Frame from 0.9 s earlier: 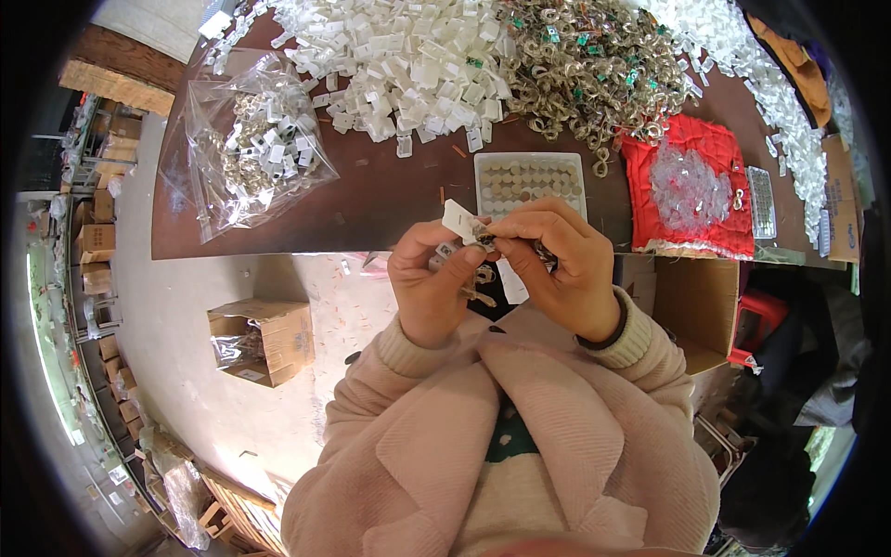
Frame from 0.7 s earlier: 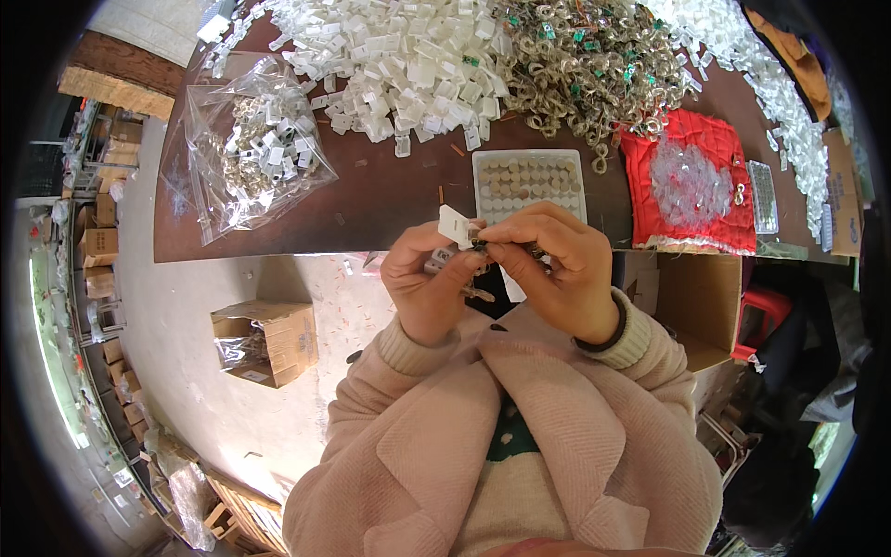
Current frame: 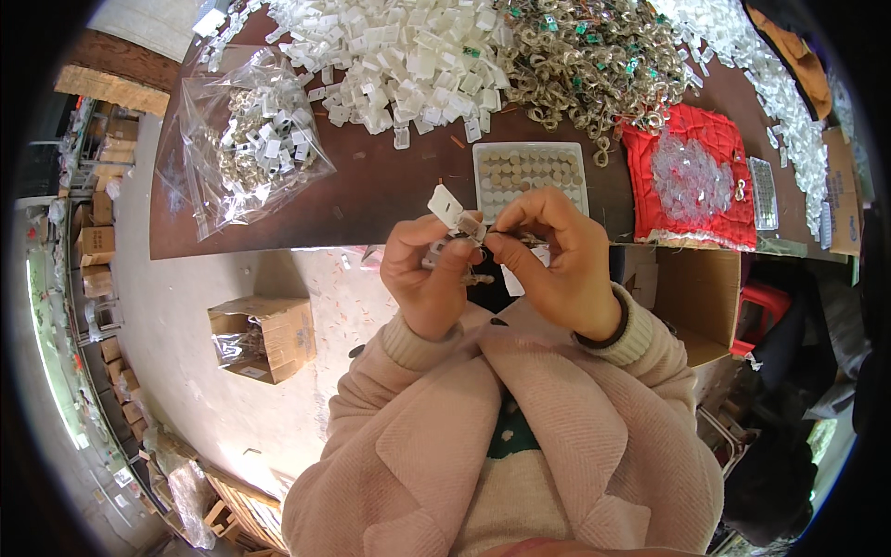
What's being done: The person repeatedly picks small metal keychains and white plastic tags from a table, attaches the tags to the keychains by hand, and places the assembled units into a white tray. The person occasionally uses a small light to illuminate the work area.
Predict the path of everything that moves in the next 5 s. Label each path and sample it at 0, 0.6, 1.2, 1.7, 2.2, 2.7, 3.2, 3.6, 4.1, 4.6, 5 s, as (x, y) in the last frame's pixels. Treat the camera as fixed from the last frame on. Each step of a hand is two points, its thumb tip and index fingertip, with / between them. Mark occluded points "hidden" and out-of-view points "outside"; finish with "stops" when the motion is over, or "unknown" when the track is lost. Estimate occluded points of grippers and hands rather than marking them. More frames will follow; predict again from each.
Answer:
white plastic battery case with LED string: (459, 220) (472, 220) (474, 219) (489, 218) (479, 213) (484, 216) (515, 212) (518, 232) (548, 283) (517, 346) (527, 341)
left hand: (461, 242)/(442, 228) (459, 235)/(456, 222) (461, 232)/(457, 219) (478, 239)/(475, 220) (470, 233)/(469, 218) (470, 229)/(469, 213) (498, 227)/(499, 212) (495, 240)/(501, 225) (523, 287)/(533, 269) (488, 356)/(507, 327) (498, 352)/(514, 317)
right hand: (495, 242)/(502, 226) (561, 206)/(552, 186) (553, 189)/(546, 178) (516, 237)/(502, 219) (505, 245)/(485, 228) (531, 197)/(530, 185) (536, 217)/(537, 210) (535, 271)/(537, 248) (565, 259)/(553, 242) (548, 339)/(531, 315) (558, 342)/(544, 315)

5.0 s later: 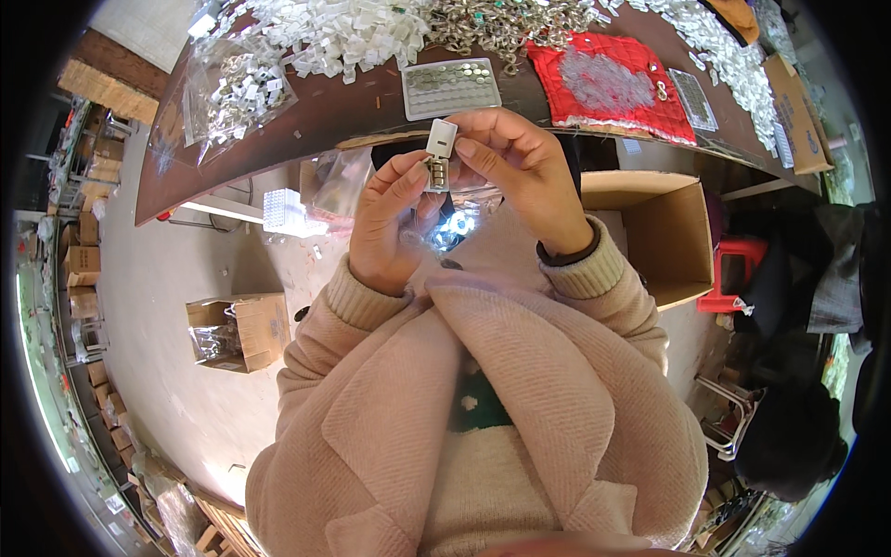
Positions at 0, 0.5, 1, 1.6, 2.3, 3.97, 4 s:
white plastic battery case with LED string: (439, 159) (413, 162) (393, 177) (381, 177) (391, 164) (415, 178) (415, 178)
left hand: (412, 169)/(429, 151) (390, 176)/(406, 156) (369, 193)/(385, 172) (360, 191)/(373, 175) (370, 178)/(379, 162) (393, 182)/(404, 169) (392, 182)/(403, 169)
right hand: (462, 145)/(446, 126) (481, 137)/(462, 121) (499, 144)/(478, 131) (498, 137)/(478, 128) (519, 125)/(502, 119) (556, 146)/(543, 135) (556, 147)/(543, 136)

